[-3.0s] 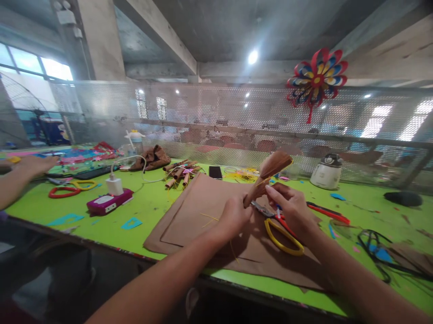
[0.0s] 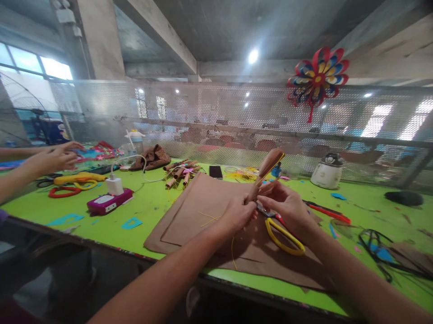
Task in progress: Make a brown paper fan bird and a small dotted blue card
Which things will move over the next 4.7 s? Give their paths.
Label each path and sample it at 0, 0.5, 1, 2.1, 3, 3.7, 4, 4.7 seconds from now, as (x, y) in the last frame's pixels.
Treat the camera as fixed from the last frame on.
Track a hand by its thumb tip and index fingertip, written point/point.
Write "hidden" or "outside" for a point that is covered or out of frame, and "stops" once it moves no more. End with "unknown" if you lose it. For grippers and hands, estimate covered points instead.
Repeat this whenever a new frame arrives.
brown paper fan bird: (258, 184) (251, 188) (243, 185) (241, 183) (241, 181) (241, 179) (243, 173) (251, 187)
left hand: (255, 207)/(258, 210) (254, 204)/(258, 201) (249, 194)/(254, 193) (245, 194)/(251, 193) (245, 190)/(253, 187) (247, 187)/(250, 187) (250, 188)/(251, 185) (258, 197)/(258, 200)
right hand: (259, 199)/(261, 195) (276, 185)/(279, 186) (265, 201)/(265, 197) (263, 198)/(260, 203) (255, 211)/(254, 220) (256, 210)/(254, 213) (257, 208)/(261, 212) (264, 197)/(267, 201)

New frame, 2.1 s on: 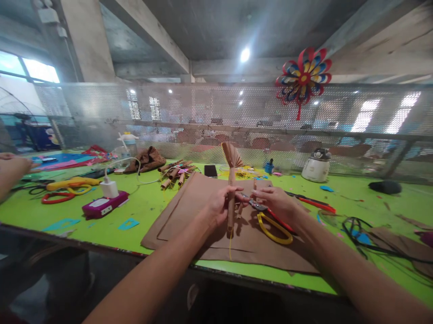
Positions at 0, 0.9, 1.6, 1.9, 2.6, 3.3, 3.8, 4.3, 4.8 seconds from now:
brown paper fan bird: (232, 181) (232, 179) (232, 176) (233, 171) (241, 184) (252, 185) stops
left hand: (236, 190)/(242, 189) (235, 187)/(243, 184) (237, 184)/(241, 184) (239, 184)/(241, 182) (248, 193)/(249, 196) (254, 201)/(256, 203) (255, 199)/(254, 204) (251, 196)/(251, 208) (251, 196)/(252, 205)
right hand: (253, 194)/(251, 198) (245, 206)/(245, 214) (246, 205)/(245, 208) (247, 203)/(251, 206) (253, 193)/(256, 196) (251, 190)/(255, 195) (250, 191)/(255, 195) stops

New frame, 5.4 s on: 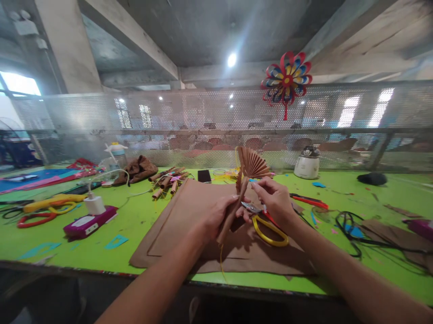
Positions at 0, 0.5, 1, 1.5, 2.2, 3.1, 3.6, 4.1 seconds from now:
left hand: (238, 196)/(250, 202) (239, 197)/(250, 202) (235, 196)/(249, 203) (237, 196)/(249, 203) (238, 195)/(242, 213) (240, 196)/(243, 217) (238, 194)/(240, 215) (244, 196)/(246, 209)
right hand: (252, 185)/(255, 192) (253, 188)/(254, 197) (254, 188)/(256, 201) (253, 188)/(255, 200) (246, 195)/(253, 205) (243, 200)/(250, 208) stops

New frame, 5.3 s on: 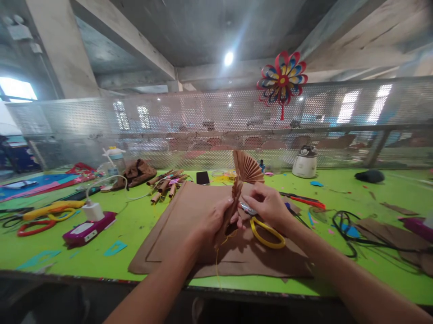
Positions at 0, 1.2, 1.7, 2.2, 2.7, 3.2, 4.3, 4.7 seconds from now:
brown paper fan bird: (237, 189) (229, 190) (228, 185) (244, 191) (241, 192) (242, 193) (241, 195) (243, 189)
left hand: (234, 200)/(241, 209) (227, 194)/(237, 199) (225, 196)/(238, 200) (235, 199)/(248, 209) (243, 203)/(246, 205) (245, 207)/(247, 215) (237, 201)/(248, 208) (239, 200)/(248, 207)
right hand: (245, 196)/(251, 205) (280, 169)/(284, 181) (248, 192)/(246, 202) (245, 191)/(240, 197) (241, 197)/(239, 200) (243, 196)/(242, 201) (245, 194)/(242, 197) (246, 190)/(242, 194)

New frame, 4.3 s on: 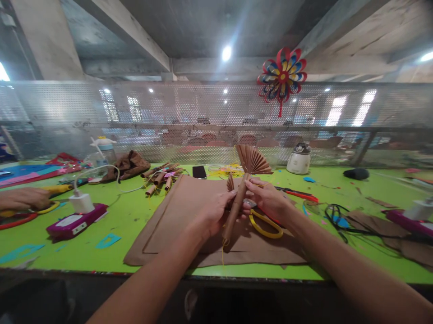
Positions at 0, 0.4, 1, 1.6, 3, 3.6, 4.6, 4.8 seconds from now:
brown paper fan bird: (242, 185) (244, 180) (225, 173) (225, 173) (226, 178) stops
blue hot glue gun: hidden hidden (266, 192) (276, 174) (257, 177) stops
left hand: (237, 191)/(249, 198) (240, 190)/(248, 197) (222, 181)/(227, 183) (222, 182)/(224, 188) (223, 184)/(226, 190) (226, 184)/(226, 191) (223, 185)/(226, 190) (221, 185)/(224, 189)
right hand: (247, 184)/(243, 188) (249, 180)/(244, 184) (270, 192)/(271, 194) (274, 183)/(271, 182) (257, 180)/(258, 196) (257, 182)/(257, 198) (259, 180)/(253, 192) (259, 182)/(258, 195)

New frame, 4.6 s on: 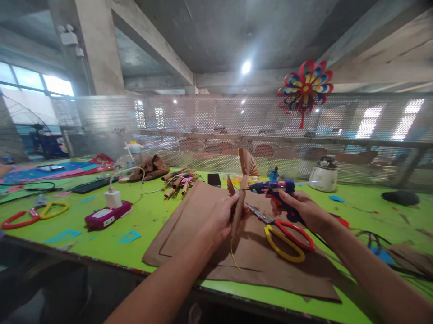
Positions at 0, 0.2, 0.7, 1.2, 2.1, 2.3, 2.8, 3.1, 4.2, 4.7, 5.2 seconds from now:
brown paper fan bird: (243, 187) (241, 187) (242, 187) (247, 190) (272, 188) (271, 188) (261, 191) stops
blue hot glue gun: (278, 189) (278, 189) (283, 199) (279, 204) (302, 213) (302, 213) hidden hidden hidden hidden hidden
left hand: (239, 194)/(242, 199) (238, 194)/(241, 199) (238, 193)/(242, 199) (244, 196)/(247, 202) (253, 209)/(257, 206) (253, 209)/(257, 208) (257, 202)/(256, 213) (258, 203)/(259, 215) (260, 204)/(262, 216) (261, 205)/(259, 210) (261, 204)/(261, 215)
right hand: (279, 193)/(272, 205) (279, 195)/(277, 209) (288, 206)/(284, 202) (278, 196)/(274, 196) (257, 206)/(258, 211) (257, 205)/(258, 209) (269, 196)/(266, 196) (267, 198)/(265, 198) (267, 198)/(265, 201) stops

